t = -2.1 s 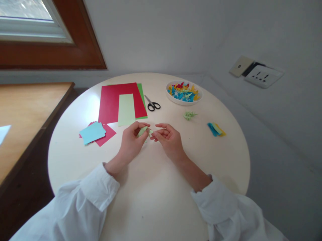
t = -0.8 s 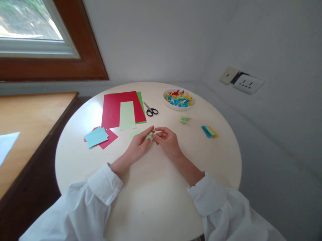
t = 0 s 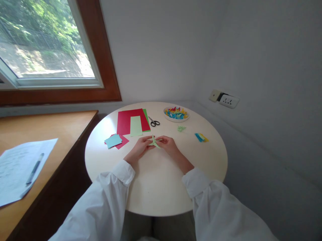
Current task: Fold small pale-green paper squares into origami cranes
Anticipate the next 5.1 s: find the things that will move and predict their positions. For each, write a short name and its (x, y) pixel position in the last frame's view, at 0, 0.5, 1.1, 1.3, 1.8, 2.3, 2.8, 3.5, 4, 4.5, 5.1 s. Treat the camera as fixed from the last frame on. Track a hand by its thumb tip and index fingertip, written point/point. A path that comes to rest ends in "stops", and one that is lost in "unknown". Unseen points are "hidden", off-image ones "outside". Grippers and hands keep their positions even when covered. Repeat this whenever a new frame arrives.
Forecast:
folded pale-green origami paper: (154, 142) (155, 142) (155, 141) (156, 141) (156, 139) (157, 138) (158, 138) (158, 137) stops
left hand: (156, 141)/(158, 138) (152, 136)/(154, 135) (155, 142)/(155, 142) (155, 143)/(155, 142) (157, 138)/(156, 140) (156, 137)/(156, 138) (157, 138)/(157, 139) (157, 136)/(157, 138) (153, 131)/(154, 136) (153, 132)/(152, 134) (156, 136)/(156, 137)
right hand: (156, 142)/(156, 140) (157, 142)/(157, 142) (157, 141)/(157, 142) (157, 142)/(157, 142) (158, 139)/(158, 139) (158, 138)/(158, 139) (160, 138)/(160, 140) (161, 136)/(160, 139) (164, 133)/(162, 136) (164, 133)/(164, 136) (160, 136)/(160, 137)

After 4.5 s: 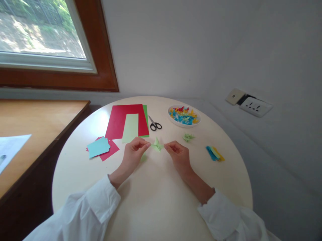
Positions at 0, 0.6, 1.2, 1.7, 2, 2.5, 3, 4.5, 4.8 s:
left hand: (150, 144)/(149, 146) (153, 148)/(153, 150) (153, 148)/(153, 150) (153, 149)/(154, 151) (154, 151)/(154, 149) (155, 149)/(152, 146) (156, 149)/(153, 146) (153, 147)/(152, 143) (152, 146)/(152, 141)
right hand: (165, 145)/(165, 148) (160, 150)/(159, 151) (161, 148)/(160, 150) (158, 150)/(158, 151) (158, 150)/(157, 148) (156, 152)/(156, 146) (158, 150)/(156, 147) (159, 150)/(159, 140) (160, 149)/(159, 142)

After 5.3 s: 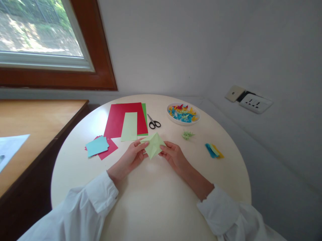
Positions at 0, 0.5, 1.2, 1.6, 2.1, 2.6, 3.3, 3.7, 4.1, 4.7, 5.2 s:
folded pale-green origami paper: (154, 145) (154, 146) (156, 143) (158, 145) (158, 149) (155, 147) (157, 151) (157, 152) (158, 154) (158, 157) (158, 158)
left hand: (150, 142)/(153, 140) (148, 142)/(151, 139) (150, 139)/(151, 140) (150, 143)/(149, 140) (153, 147)/(149, 143) (150, 144)/(146, 142) (156, 151)/(155, 148) (156, 152)/(155, 152) (157, 153)/(155, 154) (158, 153)/(156, 155) (158, 154)/(157, 156)
right hand: (160, 147)/(158, 145) (160, 146)/(160, 148) (163, 146)/(162, 144) (162, 149)/(162, 147) (164, 151)/(161, 144) (161, 152)/(163, 144) (161, 152)/(160, 148) (159, 153)/(157, 148) stops

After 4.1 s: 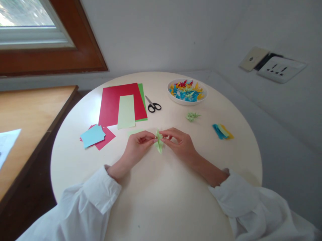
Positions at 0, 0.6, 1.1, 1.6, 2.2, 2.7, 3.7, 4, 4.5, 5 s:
right hand: (161, 139)/(157, 134) (161, 140)/(158, 135) (160, 141)/(158, 136) (160, 142)/(158, 136) (160, 142)/(159, 136) (159, 142)/(159, 138) (157, 148)/(157, 144) (157, 145)/(157, 145) (160, 142)/(158, 144) (162, 140)/(161, 143)

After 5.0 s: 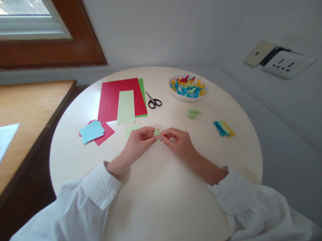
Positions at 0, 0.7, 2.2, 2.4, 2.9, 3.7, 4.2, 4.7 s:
left hand: (162, 136)/(160, 135) (162, 136)/(157, 135) (161, 133)/(157, 131) (158, 131)/(158, 131) (160, 134)/(157, 132) (159, 136)/(159, 134) (155, 136)/(160, 135) (153, 136)/(159, 136)
right hand: (162, 137)/(161, 139) (160, 137)/(157, 134) (160, 137)/(161, 134) (162, 137)/(161, 135) (162, 137)/(159, 136) (160, 136)/(158, 132) (162, 136)/(160, 136) (163, 133)/(159, 136)

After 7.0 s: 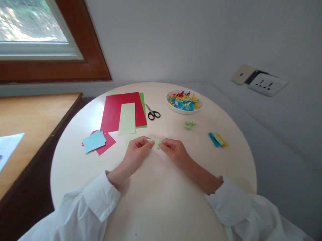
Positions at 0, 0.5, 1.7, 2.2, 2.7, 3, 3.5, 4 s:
left hand: (155, 141)/(153, 147) (157, 143)/(154, 153) (155, 140)/(150, 153) (155, 140)/(150, 152) (152, 139)/(148, 134) (160, 149)/(159, 145) (159, 148)/(158, 146) (157, 146)/(156, 145)
right hand: (159, 145)/(158, 150) (159, 147)/(163, 154) (163, 140)/(162, 150) (161, 142)/(164, 149) (163, 139)/(166, 147) (162, 141)/(164, 148) (161, 140)/(162, 145) (159, 147)/(160, 144)

